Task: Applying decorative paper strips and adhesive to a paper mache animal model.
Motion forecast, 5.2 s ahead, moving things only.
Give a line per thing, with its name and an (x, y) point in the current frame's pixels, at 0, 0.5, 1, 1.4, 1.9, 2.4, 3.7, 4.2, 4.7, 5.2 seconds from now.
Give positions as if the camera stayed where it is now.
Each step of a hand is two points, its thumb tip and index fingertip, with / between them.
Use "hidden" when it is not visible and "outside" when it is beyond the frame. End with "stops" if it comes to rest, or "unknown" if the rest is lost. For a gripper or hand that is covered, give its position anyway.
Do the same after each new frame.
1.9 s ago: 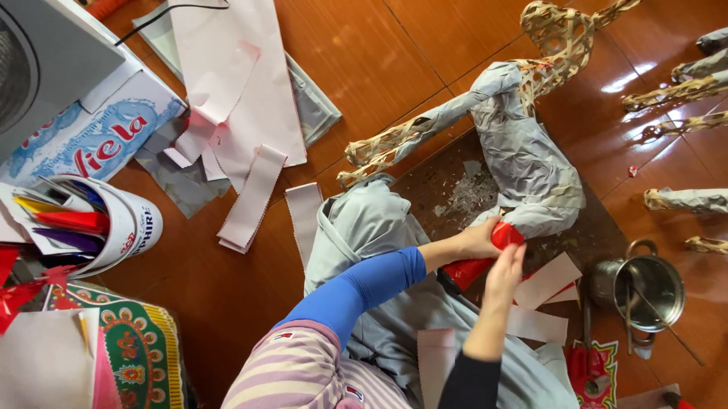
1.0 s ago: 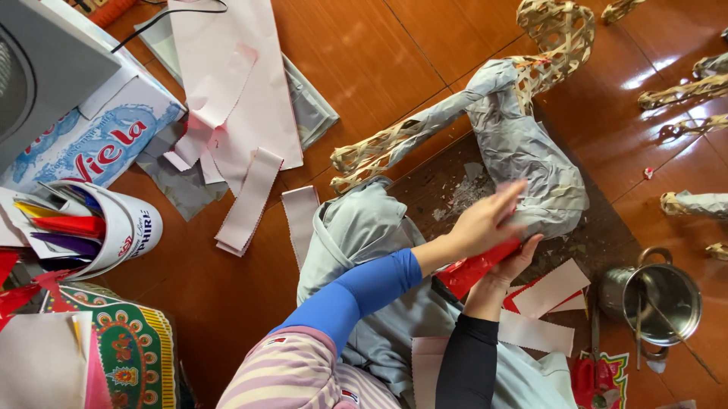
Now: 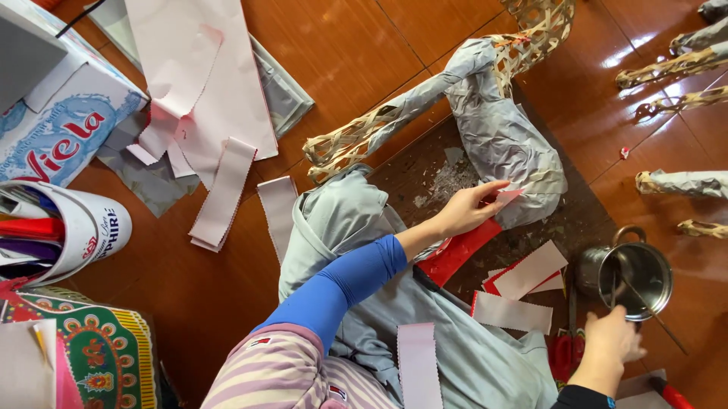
paper mache horse model: (503, 136) (498, 134) (491, 137) (493, 140) (499, 145) (512, 151) (525, 151) (530, 146) (518, 146) (512, 148)
glue brush stick: (614, 290) (604, 286) (595, 295) (530, 281) (491, 248) (510, 257) (564, 272) (635, 306) (606, 305) (606, 305)
left hand: (501, 206)/(509, 181) (500, 205)/(510, 182) (499, 199)/(515, 183) (505, 194)/(516, 183) (501, 189)/(515, 185) (512, 202)/(525, 197) (504, 182)/(515, 179) (513, 182)/(528, 178) (506, 178)/(526, 182) (504, 240)/(497, 218)
right hand: (589, 315)/(616, 312) (606, 300)/(605, 293) (598, 317)/(590, 315) (525, 320)/(520, 308) (503, 285)/(509, 270) (512, 293)/(514, 278) (530, 315)/(544, 307) (583, 272)/(589, 270) (528, 210)/(531, 221) (533, 212)/(530, 220)

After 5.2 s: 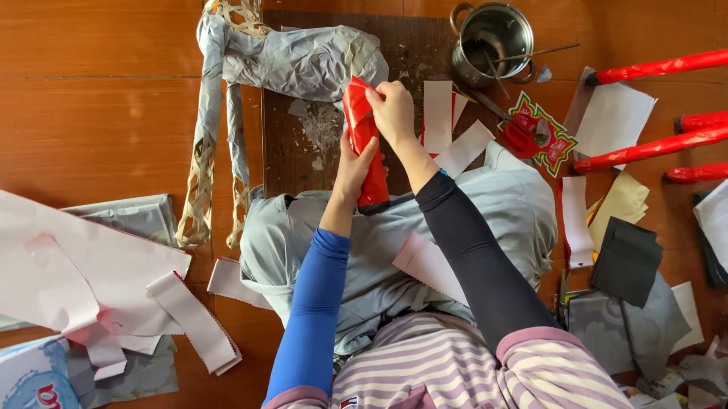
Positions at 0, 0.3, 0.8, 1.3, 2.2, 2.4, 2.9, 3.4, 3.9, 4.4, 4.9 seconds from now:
paper mache horse model: (298, 62) (296, 62) (299, 64) (293, 59) (330, 36) (331, 37) (361, 55) stops
red paper strip: (359, 98) (358, 98) (360, 102) (354, 100) (378, 47) (397, 45) (434, 50) stops
black paper square: (627, 261) (627, 261) (627, 261) (627, 261) (627, 261) (627, 261) (627, 261) (622, 275) (624, 286) (635, 290) (618, 291)
left hand: (375, 140)/(357, 126) (372, 143)/(344, 114) (375, 141)/(355, 111) (370, 141)/(334, 115) (214, 174)/(201, 153) (238, 166)/(222, 147) (269, 218)/(260, 201) (263, 218)/(257, 207) (271, 216)/(265, 211) (274, 219)/(268, 212) (279, 220)/(276, 213)
right hand: (368, 91)/(376, 96) (368, 93)/(375, 102) (356, 81)/(386, 48) (369, 54)/(394, 39) (386, 158)/(392, 131) (437, 174)/(437, 161) (584, 266)/(584, 268) (565, 289)/(566, 289) (562, 298)/(561, 299) (572, 297)/(583, 295) (548, 282)/(551, 294)

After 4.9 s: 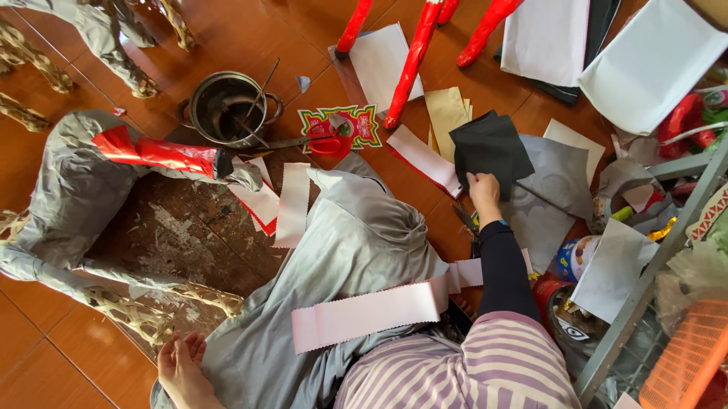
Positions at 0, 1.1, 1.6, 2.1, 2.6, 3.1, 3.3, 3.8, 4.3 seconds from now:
black paper square: (491, 153) (476, 147) (477, 147) (427, 141) (415, 142) (228, 277) (228, 290) (199, 292) (145, 343)
black paper square: hidden (497, 137) (506, 137) (500, 157) (492, 129) (435, 168) stops
left hand: (177, 340)/(176, 333) (199, 322)/(204, 312) (216, 309)/(222, 298) (296, 285)/(300, 266) (282, 292)/(283, 276) (266, 269)/(266, 252) (259, 272)/(253, 260) (218, 287)/(230, 266) (206, 299)/(208, 283)
right hand: (463, 176)/(475, 182) (471, 177)/(482, 171) (498, 160)/(506, 156) (440, 155)/(432, 130) (425, 155)/(435, 172) (308, 245)/(296, 243) (295, 241)/(280, 225) (259, 215)/(238, 191) (192, 276)/(192, 265)

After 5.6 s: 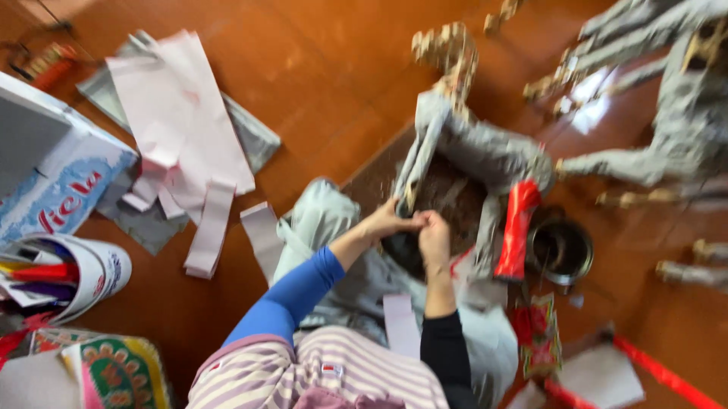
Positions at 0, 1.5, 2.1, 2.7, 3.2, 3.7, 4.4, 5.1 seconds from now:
paper mache horse model: (489, 153) (485, 210) (511, 172) (525, 167) (541, 167) (529, 166) (517, 171) (515, 186)
black paper square: (406, 222) (410, 246) (402, 231) (402, 232) (406, 236) (400, 244) (408, 245) (416, 248)
long red paper strip with white back: (402, 326) (402, 326) (411, 342) (415, 349) (574, 272) (561, 372) (472, 281) (447, 252)
left hand: (422, 223)/(410, 202) (433, 221)/(430, 207) (421, 233)/(423, 214) (421, 232)/(422, 215) (423, 234)/(424, 223) (421, 239)/(418, 231) (421, 206)/(426, 215) (412, 221)/(415, 222)
right hand: (422, 218)/(418, 217) (419, 185)/(445, 173) (419, 350)/(427, 351) (435, 344)/(437, 351) (599, 252)/(599, 255) (579, 226)/(582, 221) (440, 243)/(445, 225) (440, 262)/(427, 281)

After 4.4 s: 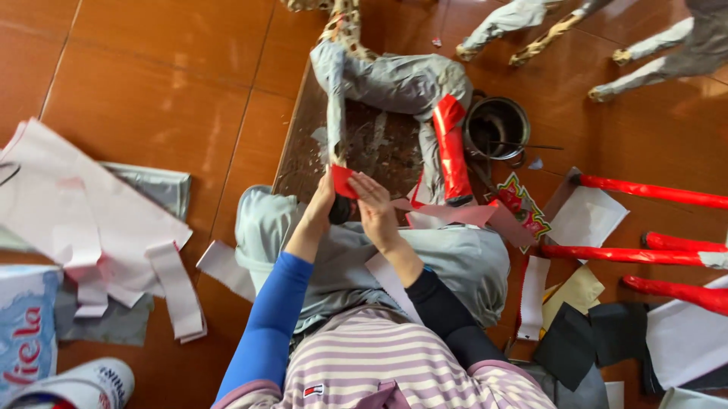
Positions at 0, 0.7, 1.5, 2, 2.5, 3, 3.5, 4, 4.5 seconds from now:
paper mache horse model: (396, 82) (400, 99) (419, 111) (410, 101) (385, 81) (375, 84) (381, 81) (375, 90) (384, 73)
long red paper strip with white back: (415, 207) (378, 189) (386, 179) (383, 181) (368, 192) (312, 198) (301, 193) (348, 169) (351, 163)
left hand: (330, 167)/(342, 171) (330, 185)/(334, 185) (332, 193)/(333, 179) (362, 206)/(332, 174) (349, 193)/(337, 183) (334, 185)/(337, 182) (309, 185)/(269, 160) (374, 175)/(387, 132) (341, 181)/(321, 167)
right hand: (358, 197)/(350, 178) (377, 207)/(376, 230) (371, 184)/(368, 176) (368, 188)/(365, 181) (365, 199)/(353, 207) (320, 169)/(314, 186) (329, 164)/(319, 164) (339, 174)/(341, 165) (350, 182)/(349, 195)

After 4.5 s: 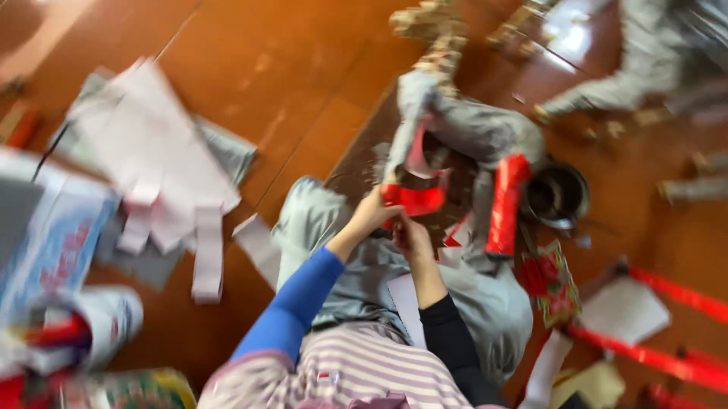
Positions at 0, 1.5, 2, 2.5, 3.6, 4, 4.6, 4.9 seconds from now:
paper mache horse model: (475, 127) (514, 137) (479, 134) (491, 144) (492, 148) (497, 137) (483, 129) (475, 130)
long red paper strip with white back: (419, 195) (458, 178) (431, 199) (435, 210) (455, 165) (433, 182) (388, 166) (375, 122)
left hand: (403, 208)/(388, 189) (462, 196)/(471, 144) (407, 202)/(398, 175) (415, 217)/(410, 185) (455, 171)/(459, 126) (415, 191)/(406, 169) (413, 198)/(394, 146) (397, 119)/(387, 85)
right hand: (405, 212)/(399, 224) (417, 191)/(419, 184) (453, 217)/(446, 213) (405, 184)/(403, 197) (421, 185)/(413, 198) (426, 197)/(415, 207) (402, 147)/(390, 144) (392, 154)/(418, 134)

